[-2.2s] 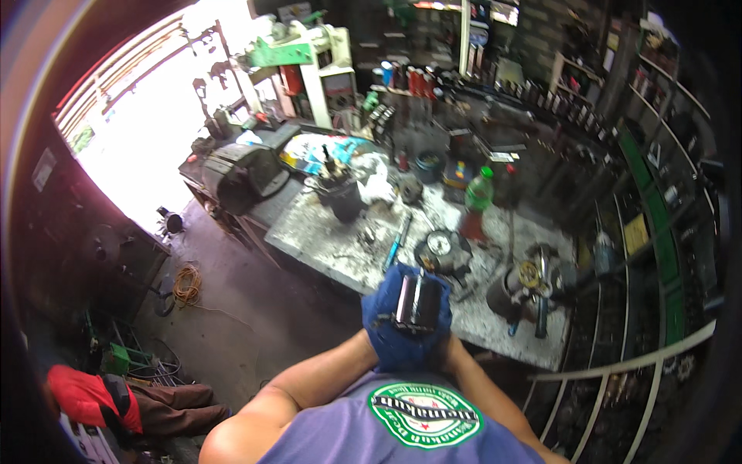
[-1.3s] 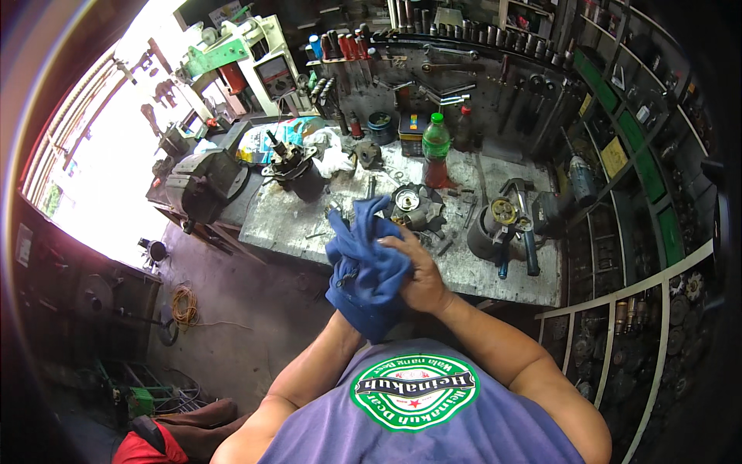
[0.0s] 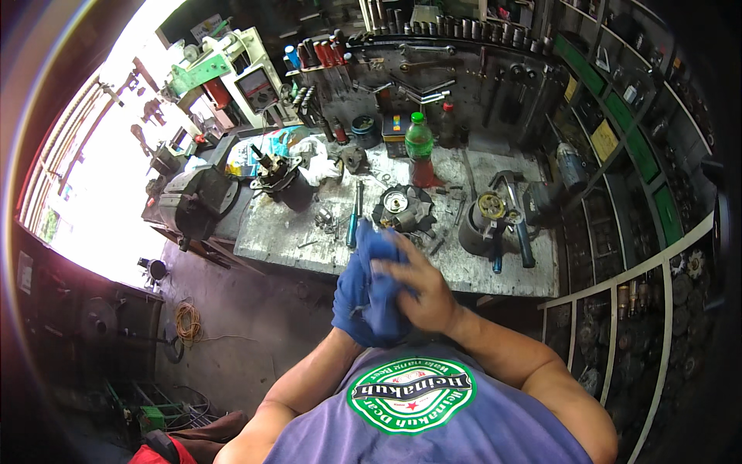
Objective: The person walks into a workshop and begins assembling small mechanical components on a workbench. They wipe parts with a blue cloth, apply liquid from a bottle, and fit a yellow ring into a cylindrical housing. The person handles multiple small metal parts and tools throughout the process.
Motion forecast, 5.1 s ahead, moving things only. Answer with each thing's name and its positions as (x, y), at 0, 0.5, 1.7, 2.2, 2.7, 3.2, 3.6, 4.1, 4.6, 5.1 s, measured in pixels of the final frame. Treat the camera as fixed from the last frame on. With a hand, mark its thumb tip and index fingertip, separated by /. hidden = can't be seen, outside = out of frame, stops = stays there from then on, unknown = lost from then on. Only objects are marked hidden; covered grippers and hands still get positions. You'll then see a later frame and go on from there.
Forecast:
blue cloth: (371, 288) (373, 287) (397, 294) (401, 298) (381, 319) (380, 319) (371, 319) (379, 315) (374, 310) (384, 305)
left hand: (409, 285)/(396, 250) (412, 283)/(407, 260) (406, 295)/(391, 263) (388, 300)/(380, 269) (383, 295)/(376, 274) (392, 294)/(381, 279) (395, 298)/(387, 267) (396, 288)/(389, 273) (394, 286)/(387, 271) (414, 298)/(406, 282)
right hand: (395, 285)/(382, 264) (392, 255)/(383, 247) (393, 282)/(385, 246) (412, 292)/(396, 265) (412, 303)/(399, 272) (408, 294)/(397, 269) (406, 292)/(391, 265) (403, 291)/(390, 267) (396, 294)/(389, 266) (404, 268)/(401, 248)

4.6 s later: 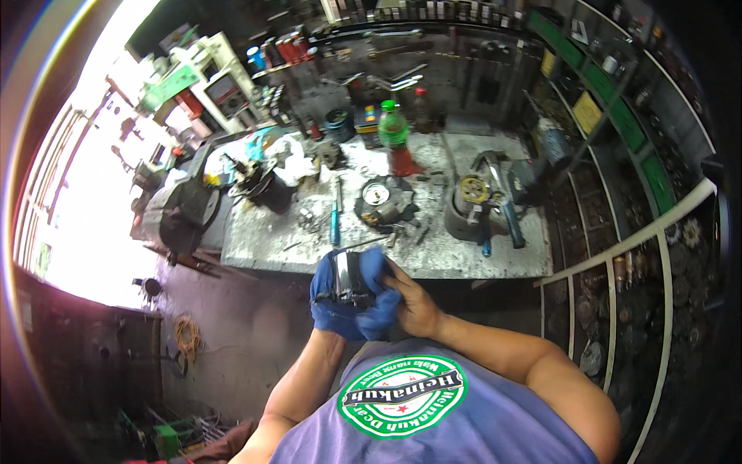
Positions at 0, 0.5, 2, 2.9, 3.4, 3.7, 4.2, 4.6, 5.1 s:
blue cloth: (362, 309) (371, 302) (360, 301) (351, 306) (357, 308) (368, 319) (374, 310) (301, 297) (256, 232)
black cylindrical motor housing: (350, 278) (361, 281) (370, 288) (377, 280) (368, 295) (368, 288) (405, 275) (435, 261) (381, 235)
left hand: (380, 282)/(371, 267) (401, 292)/(392, 276) (388, 288)/(373, 260) (372, 283)/(359, 258) (383, 297)/(389, 267) (404, 291)/(392, 274) (397, 293)/(388, 291) (286, 273)/(280, 268) (246, 206)/(241, 212)
right hand: (383, 290)/(373, 262) (387, 262)/(383, 242) (389, 265)/(378, 250) (396, 270)/(378, 272) (375, 279)/(378, 251) (398, 257)/(402, 250) (411, 289)/(401, 264) (459, 248)/(421, 260) (402, 223)/(374, 235)

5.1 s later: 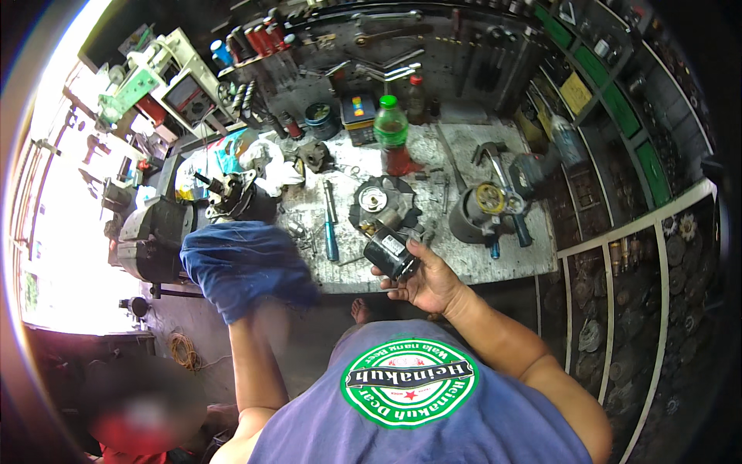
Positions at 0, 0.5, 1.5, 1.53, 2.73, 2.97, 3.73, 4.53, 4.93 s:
blue cloth: (247, 267) (264, 254) stops
black cylindrical motor housing: (390, 253) (333, 244) (242, 283) (241, 284) (281, 277) (308, 268) (331, 269) (258, 283) (234, 303)
left hand: (230, 239)/(226, 246) (264, 293)/(264, 286) (249, 284)/(246, 280) (248, 284)/(246, 280) (301, 291)/(272, 255) (289, 278)/(305, 250) (302, 276)/(328, 252) (240, 292)/(256, 273) (220, 310)/(231, 294)
right hand: (413, 239)/(380, 252) (323, 247)/(342, 231) (342, 110)/(345, 109) (344, 110)/(349, 109) (352, 262)/(339, 229) (387, 287)/(366, 250) (386, 306)/(366, 270) (330, 149)/(322, 134) (330, 114)/(337, 102)

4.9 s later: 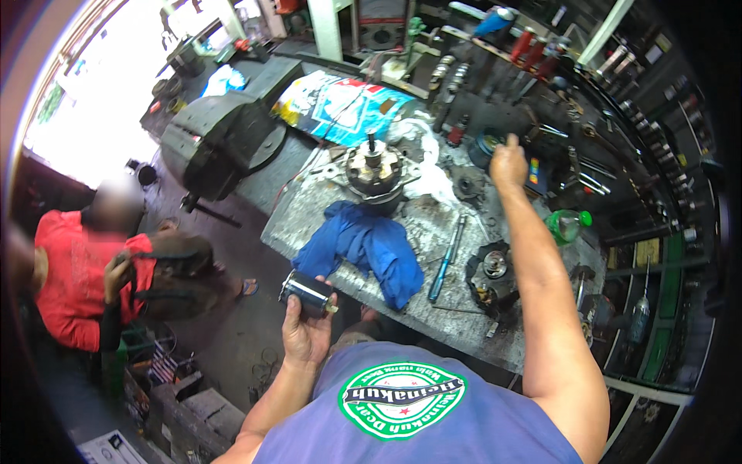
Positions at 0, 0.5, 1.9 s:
blue cloth: (359, 248) (355, 243) (464, 337)
black cylindrical motor housing: (308, 293) (351, 286) (567, 321)
left hand: (289, 297)/(305, 277) (351, 298)/(355, 273) (566, 318)/(568, 304)
right hand: (495, 146)/(506, 139) (394, 266)/(390, 257) (618, 359)/(610, 330)

